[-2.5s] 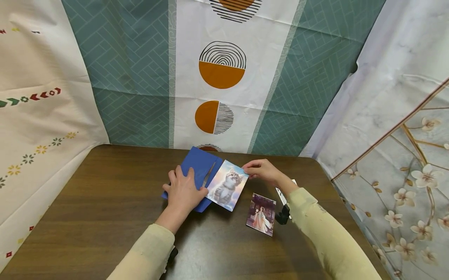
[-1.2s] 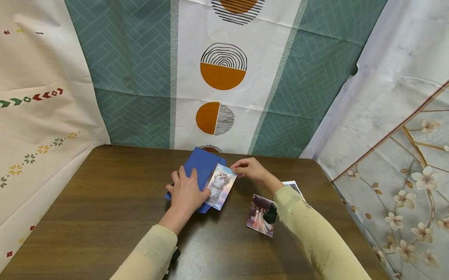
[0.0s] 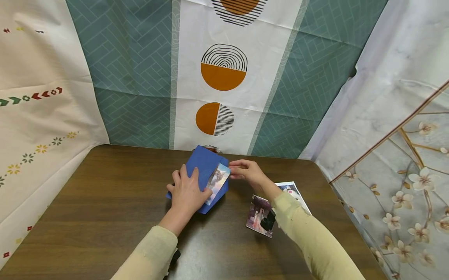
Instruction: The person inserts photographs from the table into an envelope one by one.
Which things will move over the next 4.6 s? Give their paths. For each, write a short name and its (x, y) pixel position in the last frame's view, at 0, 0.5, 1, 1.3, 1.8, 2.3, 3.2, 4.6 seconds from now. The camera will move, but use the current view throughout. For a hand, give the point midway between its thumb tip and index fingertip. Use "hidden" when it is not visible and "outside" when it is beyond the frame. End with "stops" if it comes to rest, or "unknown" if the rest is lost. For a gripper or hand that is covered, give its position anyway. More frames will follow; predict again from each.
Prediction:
right hand: (228, 167) (228, 166) (225, 165) (225, 166) (223, 164) (224, 164) (221, 166) (252, 174)

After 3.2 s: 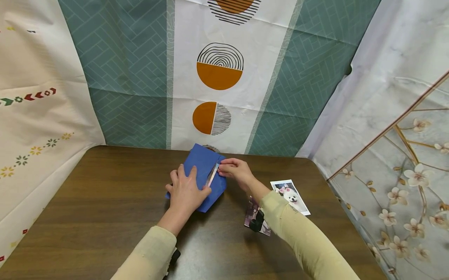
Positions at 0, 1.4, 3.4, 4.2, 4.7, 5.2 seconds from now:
purple photograph of robed figures: (255, 214) (255, 214) (259, 215) (258, 212) (257, 211) (249, 199)
right hand: (218, 165) (249, 173) (268, 204) (268, 204) (266, 201) (262, 187)

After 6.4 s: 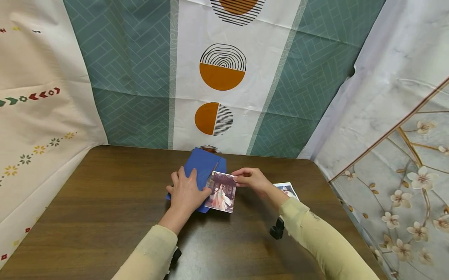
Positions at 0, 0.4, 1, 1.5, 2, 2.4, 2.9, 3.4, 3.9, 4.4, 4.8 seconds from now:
purple photograph of robed figures: (221, 191) (220, 189) (218, 182) (215, 180) (216, 177) (215, 177) (215, 177) (213, 179) (211, 181) hidden hidden
right hand: (231, 178) (229, 175) (223, 169) (222, 167) (222, 168) (220, 167) (221, 166) (221, 165) (219, 162) (222, 161) (238, 164)

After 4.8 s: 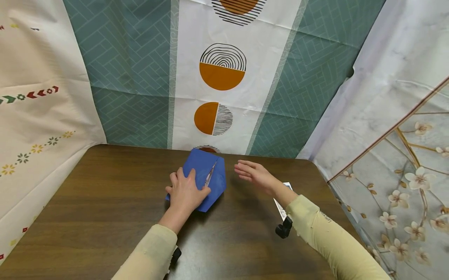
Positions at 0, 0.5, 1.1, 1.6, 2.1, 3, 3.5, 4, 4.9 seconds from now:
white puppy photograph: (282, 207) (282, 207) (282, 207) (282, 207) (282, 207) (298, 200) (298, 200) (294, 202) (284, 201)
right hand: (237, 163) (264, 166) (282, 171) (288, 176) (287, 184) (285, 185) (286, 186) (286, 188) (278, 179)

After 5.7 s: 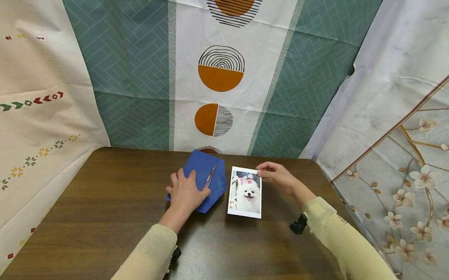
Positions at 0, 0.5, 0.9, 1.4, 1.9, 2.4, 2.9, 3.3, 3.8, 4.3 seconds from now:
white puppy photograph: (246, 192) (230, 193) (226, 196) (222, 189) (219, 185) (217, 185) (217, 185) (216, 179) stops
right hand: (256, 172) (238, 173) (233, 176) (232, 171) (227, 168) (224, 167) (226, 169) (224, 166) stops

